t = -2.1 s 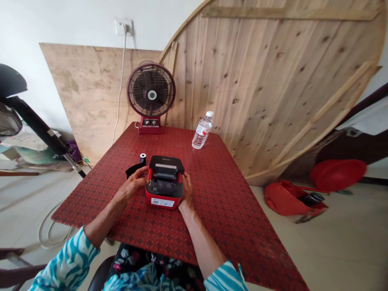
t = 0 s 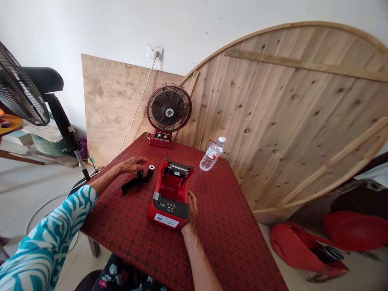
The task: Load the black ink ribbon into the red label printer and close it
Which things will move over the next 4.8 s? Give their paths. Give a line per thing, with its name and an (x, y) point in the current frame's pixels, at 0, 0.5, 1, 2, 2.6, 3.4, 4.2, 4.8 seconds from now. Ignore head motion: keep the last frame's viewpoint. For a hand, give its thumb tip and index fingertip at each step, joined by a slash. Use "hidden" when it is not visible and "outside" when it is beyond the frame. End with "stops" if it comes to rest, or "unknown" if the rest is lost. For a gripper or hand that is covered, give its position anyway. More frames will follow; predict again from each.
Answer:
black ink ribbon roll: (150, 171) (153, 168) (169, 183) (170, 188) (176, 193) (175, 192) hidden hidden
left hand: (141, 169)/(147, 165) (151, 169)/(154, 167) (170, 188)/(173, 180) (170, 191)/(175, 186) (169, 202)/(173, 198) (171, 207)/(171, 208) (159, 199)/(162, 187) (151, 188)/(153, 182)

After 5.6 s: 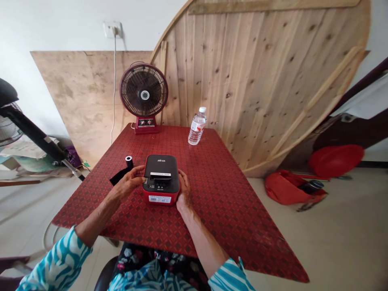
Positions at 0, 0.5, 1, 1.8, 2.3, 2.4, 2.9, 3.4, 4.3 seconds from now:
black ink ribbon roll: hidden hidden hidden (161, 172) (162, 168) (163, 168) (137, 147) (141, 155) (143, 155)
black ink ribbon roll: (129, 162) (129, 162) (129, 162) (129, 162) (129, 162) (129, 162) (129, 162) (129, 162) (137, 159)
left hand: (146, 178)/(147, 167) (146, 179)/(147, 168) (146, 178)/(146, 169) (159, 171)/(161, 167) (161, 175)/(168, 171) (162, 175)/(171, 168) (137, 148)/(136, 141) (141, 155)/(142, 148) (135, 165)/(136, 157)

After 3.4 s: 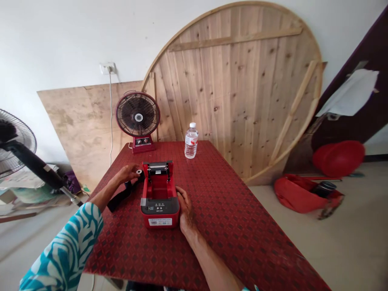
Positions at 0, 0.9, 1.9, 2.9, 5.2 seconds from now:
black ink ribbon roll: (129, 186) (134, 180) (157, 190) (159, 194) (159, 195)
left hand: (139, 176)/(139, 168) (132, 187)/(133, 179) (160, 190)/(164, 187) (158, 214)/(161, 216) (145, 201)/(146, 190)

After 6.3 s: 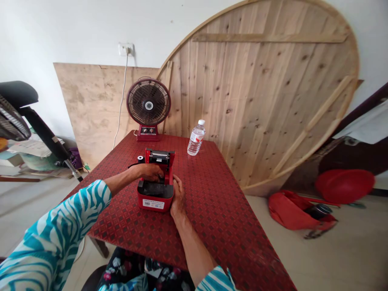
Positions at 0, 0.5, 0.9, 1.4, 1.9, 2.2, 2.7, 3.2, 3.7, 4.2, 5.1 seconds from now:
black ink ribbon roll: (141, 160) (141, 160) (141, 160) (141, 160) (135, 156) (144, 165) (157, 176) (157, 179) (158, 179) (155, 179) hidden
black ink ribbon roll: (157, 178) (147, 165) (121, 181) stops
left hand: (157, 181)/(162, 184) (145, 170)/(153, 159) (122, 184)/(121, 179) (137, 162)/(139, 158) (135, 158)/(137, 155) (143, 170)/(147, 164) (157, 180)/(159, 178) (152, 184)/(157, 180) (156, 191)/(156, 193) (149, 201)/(156, 198) (139, 185)/(144, 178)

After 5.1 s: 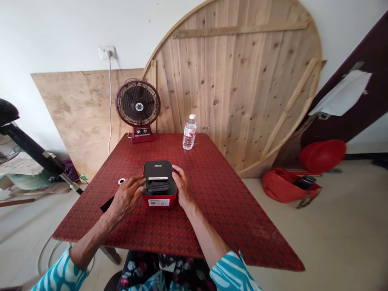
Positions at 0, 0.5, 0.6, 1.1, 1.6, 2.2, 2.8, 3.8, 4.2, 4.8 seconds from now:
black ink ribbon roll: hidden hidden hidden (160, 173) (160, 173) (159, 177) (160, 177) (134, 169) stops
left hand: (143, 187)/(147, 180) (146, 182)/(147, 173) (145, 182)/(146, 173) (146, 183)/(146, 172) (150, 175)/(150, 168) (158, 175)/(160, 176) (160, 180)/(166, 182) (132, 170)/(136, 166) (123, 175)/(126, 170) (120, 188)/(120, 185)
right hand: (173, 172)/(172, 166) (176, 175)/(172, 171) (176, 175)/(172, 171) (176, 175)/(172, 171) (175, 175)/(171, 170) (176, 176)/(173, 173) stops

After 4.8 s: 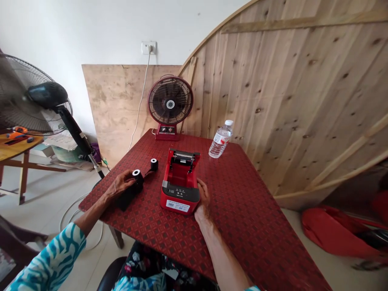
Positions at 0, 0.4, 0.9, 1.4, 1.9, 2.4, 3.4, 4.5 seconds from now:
black ink ribbon roll: (137, 176) (173, 173) (178, 176) (183, 180) (185, 181) (180, 180) hidden hidden
left hand: (140, 180)/(139, 176) (169, 179)/(168, 171) (177, 180)/(180, 174) (179, 191)/(180, 182) (180, 196)/(180, 196) (176, 202)/(182, 199) (169, 175)/(167, 166) (165, 181)/(167, 169)
right hand: (198, 183)/(195, 179) (198, 183)/(194, 179) (197, 183)/(194, 178) (198, 183)/(194, 178) (197, 183)/(194, 178) (201, 162)/(197, 157) (197, 177)/(196, 171) (199, 180)/(194, 176)

